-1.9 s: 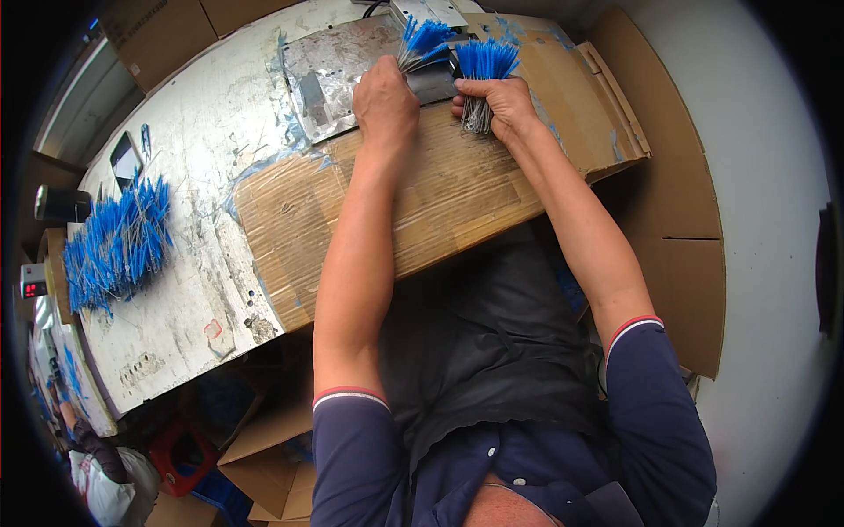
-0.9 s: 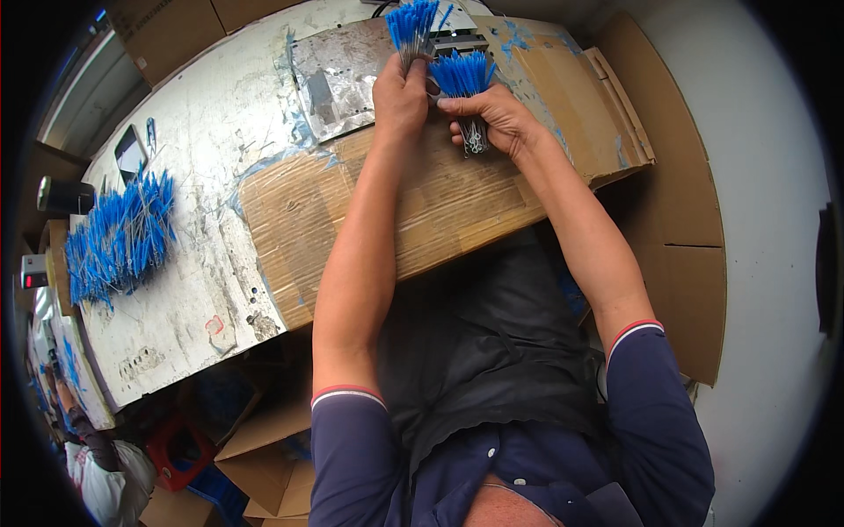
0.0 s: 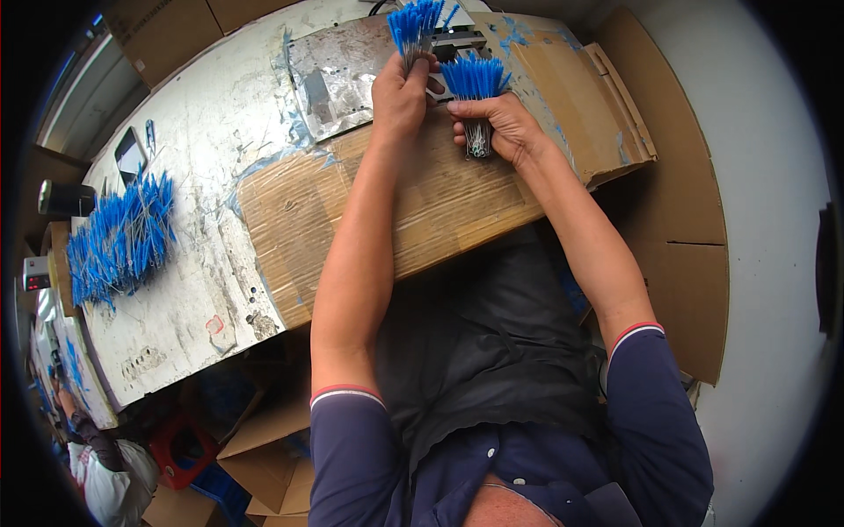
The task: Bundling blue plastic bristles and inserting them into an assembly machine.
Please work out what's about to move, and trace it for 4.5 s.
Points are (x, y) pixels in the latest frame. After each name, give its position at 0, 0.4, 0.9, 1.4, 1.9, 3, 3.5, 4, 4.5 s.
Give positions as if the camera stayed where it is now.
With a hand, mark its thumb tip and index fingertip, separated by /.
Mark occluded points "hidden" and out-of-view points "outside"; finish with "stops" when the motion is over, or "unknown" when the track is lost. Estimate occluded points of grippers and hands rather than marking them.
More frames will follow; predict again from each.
bundle of blue bristle brushes with wire stems: (414, 36) (417, 32) (373, 34) (411, 30) (376, 27) (429, 43) (434, 46) (353, 31) (381, 44)
bundle of blue bristle brushes with wire stems: (476, 94) (478, 91) (494, 80) (467, 83) (488, 73) (491, 72) (467, 68) (478, 69) (484, 76)
left hand: (426, 59)/(433, 61) (428, 57)/(434, 57) (388, 56)/(393, 56) (422, 59)/(427, 57) (392, 55)/(392, 55) (412, 72)/(406, 66) (410, 73)/(411, 65) (379, 56)/(379, 48) (387, 71)/(380, 76)
right hand: (453, 105)/(453, 102) (454, 100)/(456, 101) (471, 87)/(477, 88) (446, 95)/(449, 90) (462, 85)/(466, 88) (466, 83)/(471, 87) (453, 84)/(479, 81) (464, 86)/(486, 86) (468, 82)/(482, 84)

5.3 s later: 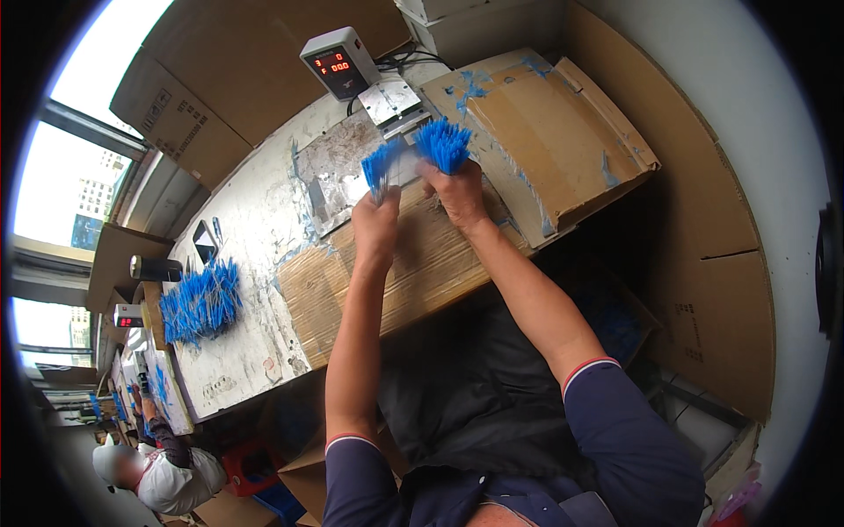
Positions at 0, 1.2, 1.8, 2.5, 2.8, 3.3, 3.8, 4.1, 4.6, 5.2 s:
bundle of blue bristle brushes with wire stems: (378, 173) (330, 160) (382, 143) (395, 145) (370, 144) (372, 144) (383, 144) (397, 152) (352, 152) (382, 165)
left hand: (394, 192)/(394, 201) (345, 161)/(352, 164) (381, 166)/(374, 158) (386, 168)/(382, 160) (371, 168)/(366, 165) (370, 163)/(363, 158) (380, 167)/(374, 159) (383, 176)/(381, 165) (360, 172)/(356, 167) (378, 184)/(367, 184)
right hand: (425, 161)/(426, 167) (421, 156)/(424, 155) (422, 151)/(426, 148) (431, 163)/(432, 165) (428, 159)/(430, 162) stops

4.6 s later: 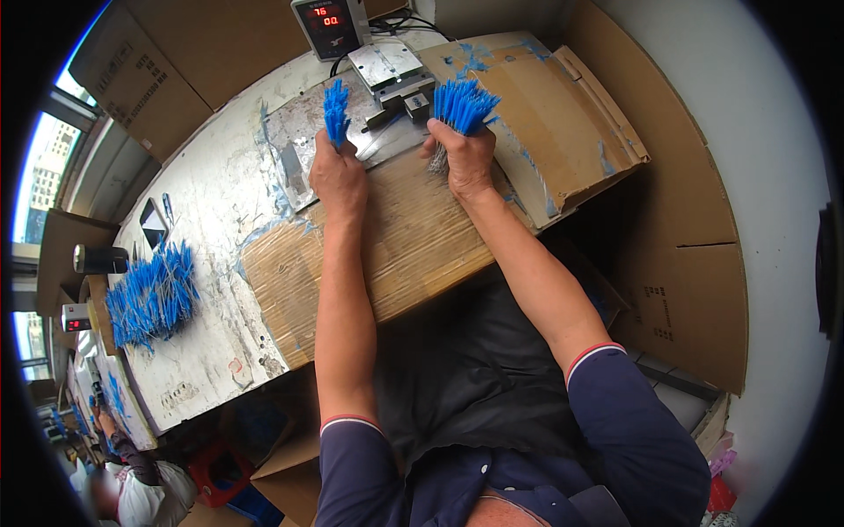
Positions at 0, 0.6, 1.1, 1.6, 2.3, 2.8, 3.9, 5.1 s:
bundle of blue bristle brushes with wire stems: (336, 116) (367, 133) (382, 139) (369, 148) (357, 133) (365, 126) (351, 128) (353, 128)
bundle of blue bristle brushes with wire stems: (459, 116) (454, 115) (454, 111) (456, 112) (455, 110) (455, 110) (456, 112) (429, 115)
left hand: (344, 139)/(340, 133) (361, 154)/(348, 154) (363, 166)/(361, 157) (376, 165)/(365, 168) (364, 151)/(353, 158) (368, 145)/(354, 154) (356, 146)/(347, 151) (365, 140)/(370, 141)
right hand: (437, 121)/(438, 124) (429, 124)/(432, 125) (427, 122)/(430, 109) (427, 121)/(431, 111) (426, 120)/(428, 114) (426, 119)/(428, 113) (430, 118)/(430, 113) (409, 128)/(413, 122)

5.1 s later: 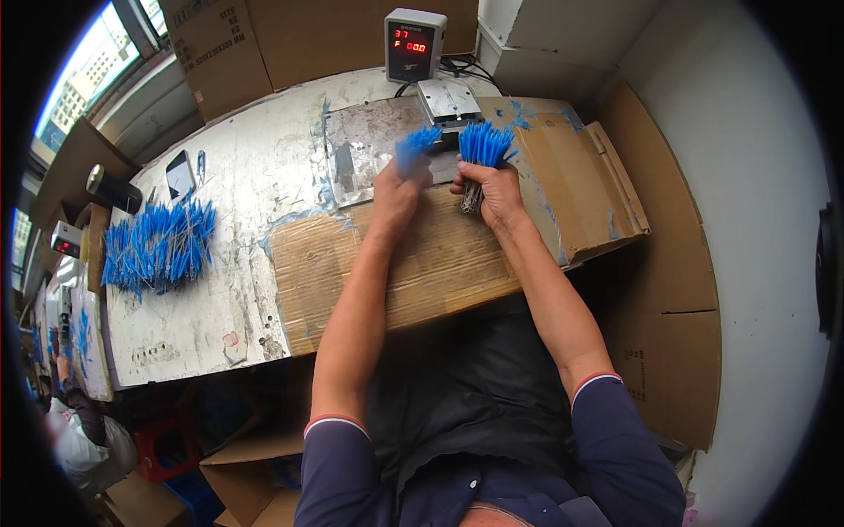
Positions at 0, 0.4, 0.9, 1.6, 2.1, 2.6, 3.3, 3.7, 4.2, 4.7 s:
bundle of blue bristle brushes with wire stems: (413, 149) (400, 145) (384, 142) (399, 142) (391, 142) (383, 144) (440, 144) (442, 146) (416, 131) (433, 139)
bundle of blue bristle brushes with wire stems: (481, 157) (472, 167) (499, 172) (468, 167) (490, 151) (490, 149) (498, 158) (494, 156) (489, 143) (494, 146)
left hand: (421, 162)/(424, 164) (422, 157)/(426, 156) (412, 149)/(411, 150) (427, 153)/(426, 154) (407, 145)/(409, 150) (396, 145)/(393, 147) (422, 163)/(422, 155) (421, 160)/(422, 156) (405, 150)/(402, 146) (416, 155)/(415, 148)
right hand: (462, 163)/(465, 159) (455, 177)/(456, 173) (482, 165)/(480, 166) (447, 183)/(452, 173) (467, 167)/(475, 163) (467, 167)/(475, 165) (476, 163)/(477, 162) (475, 166)/(478, 164) (465, 159)/(472, 158) (468, 156)/(473, 157)

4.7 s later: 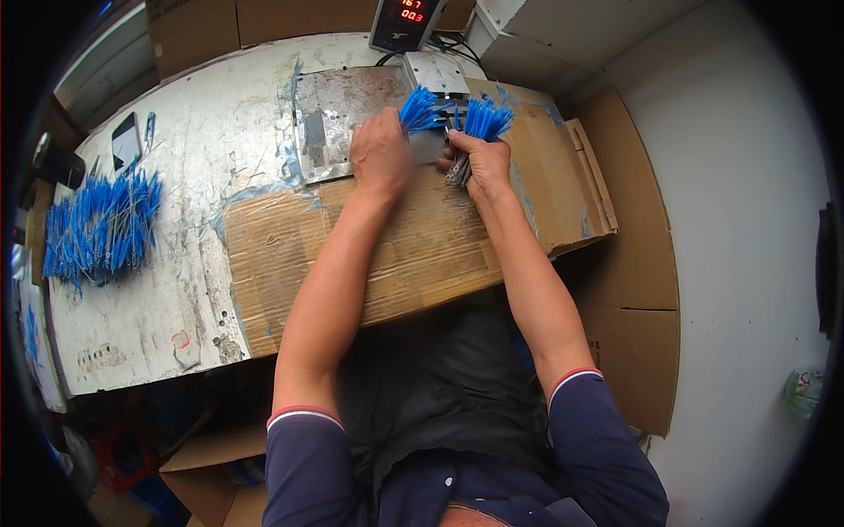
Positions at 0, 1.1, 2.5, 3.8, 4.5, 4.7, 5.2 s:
right hand: (451, 136)/(456, 137) (444, 144)/(451, 146) (446, 143)/(452, 145) (453, 154)/(460, 154) (446, 149)/(450, 151) (444, 146)/(449, 150) (450, 147)/(455, 147)

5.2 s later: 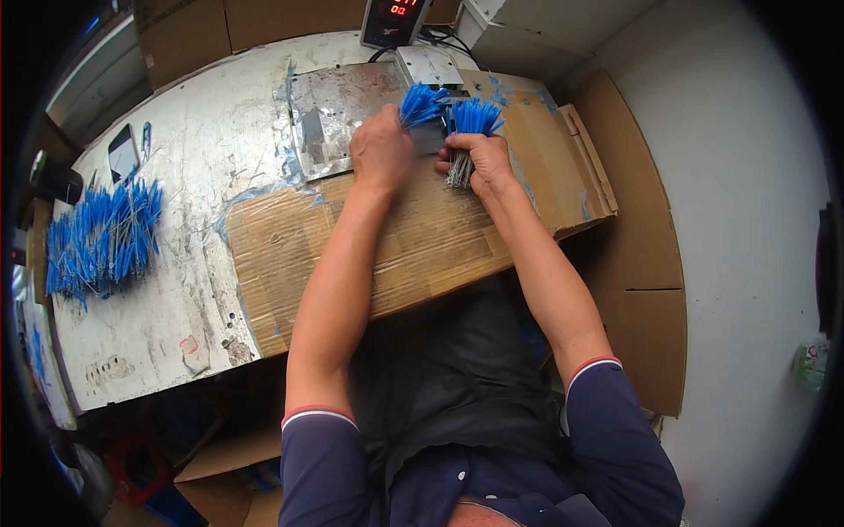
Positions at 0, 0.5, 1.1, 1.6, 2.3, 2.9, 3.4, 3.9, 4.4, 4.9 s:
bundle of blue bristle brushes with wire stems: (418, 108) (422, 113) (406, 100) (417, 109) (410, 100) (419, 108) (391, 96) (386, 96) (418, 105) (426, 115)
bundle of blue bristle brushes with wire stems: (471, 129) (477, 129) (473, 119) (473, 133) (460, 138) (457, 141) (472, 135) (475, 123) (472, 128) (483, 139)
left hand: (397, 128)/(393, 118) (398, 128)/(397, 124) (390, 121)/(386, 113) (397, 128)/(394, 121) (408, 116)/(402, 107) (426, 123)/(422, 106) (401, 110)/(392, 104) (387, 115)/(377, 108) (399, 127)/(394, 115) (400, 131)/(403, 124)
right hand: (448, 138)/(453, 139) (449, 144)/(455, 146) (443, 132)/(450, 135) (448, 137)/(455, 140) (434, 152)/(440, 146) (433, 154)/(437, 151) (447, 146)/(451, 145) (446, 131)/(450, 134) (448, 127)/(451, 132) (457, 144)/(463, 148)

